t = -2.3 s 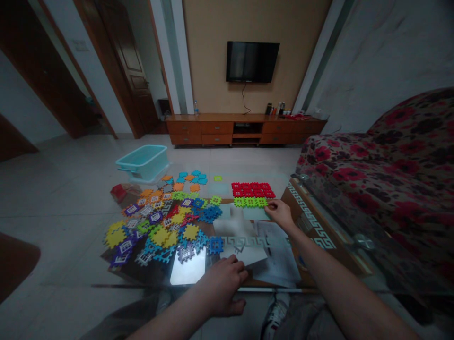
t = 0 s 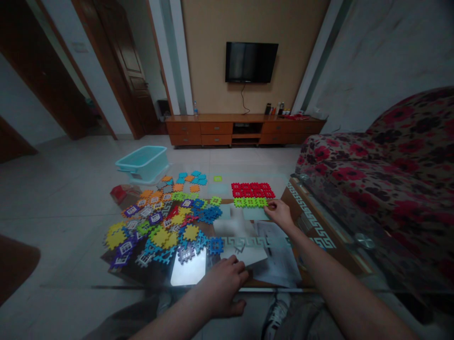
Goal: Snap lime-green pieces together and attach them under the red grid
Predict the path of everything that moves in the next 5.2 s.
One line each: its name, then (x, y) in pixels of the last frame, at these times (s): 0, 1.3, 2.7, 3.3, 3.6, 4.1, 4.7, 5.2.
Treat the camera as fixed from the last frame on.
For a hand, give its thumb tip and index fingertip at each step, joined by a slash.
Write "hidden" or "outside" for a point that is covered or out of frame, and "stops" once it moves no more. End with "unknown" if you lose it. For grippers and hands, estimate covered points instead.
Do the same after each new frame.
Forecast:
lime-green square toothed building piece: (143, 229) (143, 229) (143, 229) hidden hidden hidden (201, 220) (221, 243)
right hand: (266, 206)/(267, 206) (267, 207)/(267, 205) (255, 220)/(255, 215) (236, 254)/(235, 247) (237, 254)/(237, 247) (240, 256)/(240, 249) (230, 244)/(228, 237) (222, 243)/(225, 239)

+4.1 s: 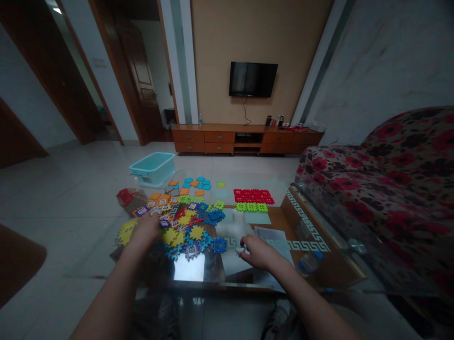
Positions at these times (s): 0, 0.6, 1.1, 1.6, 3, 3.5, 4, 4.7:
lime-green square toothed building piece: hidden (209, 218) (226, 238) (226, 242) (227, 242) (227, 242) stops
left hand: (154, 231)/(158, 220) (209, 215)/(206, 222) (228, 238)/(226, 238) (208, 224)/(209, 227) (172, 237)/(165, 231) (172, 237)/(167, 224) unknown
right hand: (241, 254)/(242, 248) (233, 241)/(231, 235) (227, 238)/(229, 236) (226, 241)/(229, 245) (230, 241)/(232, 246) (230, 241)/(232, 247) (229, 241)/(232, 247) (229, 238)/(233, 243)

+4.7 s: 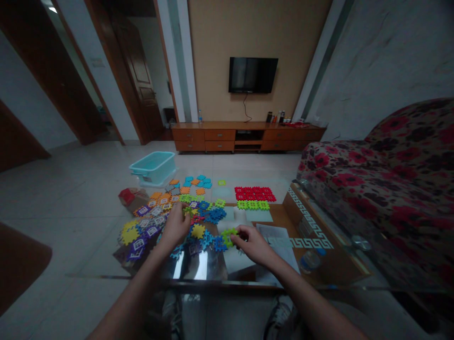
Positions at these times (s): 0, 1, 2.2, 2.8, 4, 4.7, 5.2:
lime-green square toothed building piece: (229, 237) (241, 222) (236, 225) (234, 231) (233, 231) (236, 230) (234, 233)
lime-green square toothed building piece: (189, 212) (225, 222) (233, 226) (232, 231) (231, 230) (234, 229) (232, 232)
left hand: (188, 213)/(189, 209) (229, 226)/(227, 218) (231, 228)/(233, 226) (233, 230)/(228, 225) (233, 229)/(227, 226) (236, 240)/(233, 230) (234, 239)/(231, 242)
right hand: (231, 236)/(234, 242) (239, 224)/(239, 222) (238, 224)/(237, 214) (235, 228)/(232, 220) (235, 241)/(231, 221) (239, 239)/(236, 221) (237, 242)/(234, 226)

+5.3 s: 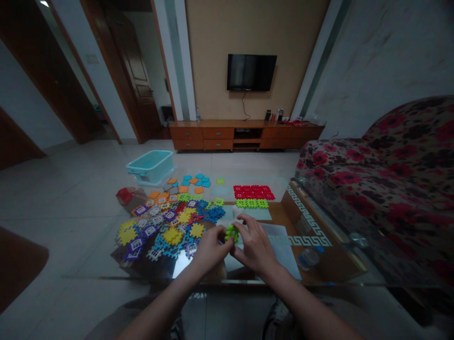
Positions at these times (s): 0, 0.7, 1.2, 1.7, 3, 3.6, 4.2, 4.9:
lime-green square toothed building piece: (233, 233) (230, 232) (227, 223) (228, 223) (265, 200) (280, 201) (276, 203) (274, 204)
lime-green square toothed building piece: (231, 232) (229, 231) (226, 223) (227, 223) (265, 200) (280, 201) (276, 203) (274, 204)
left hand: (232, 238)/(228, 242) (229, 232)/(224, 238) (229, 224)/(223, 233) (230, 224)/(224, 233) (246, 289)/(249, 267) (247, 293)/(257, 270) (247, 288)/(257, 268) (247, 290)/(257, 267)
right hand: (235, 242)/(232, 226) (233, 241)/(231, 221) (236, 233)/(237, 230) (237, 233)/(237, 231) (271, 208)/(271, 206) (284, 207)/(285, 205) (281, 207)/(281, 207) (279, 208)/(279, 207)

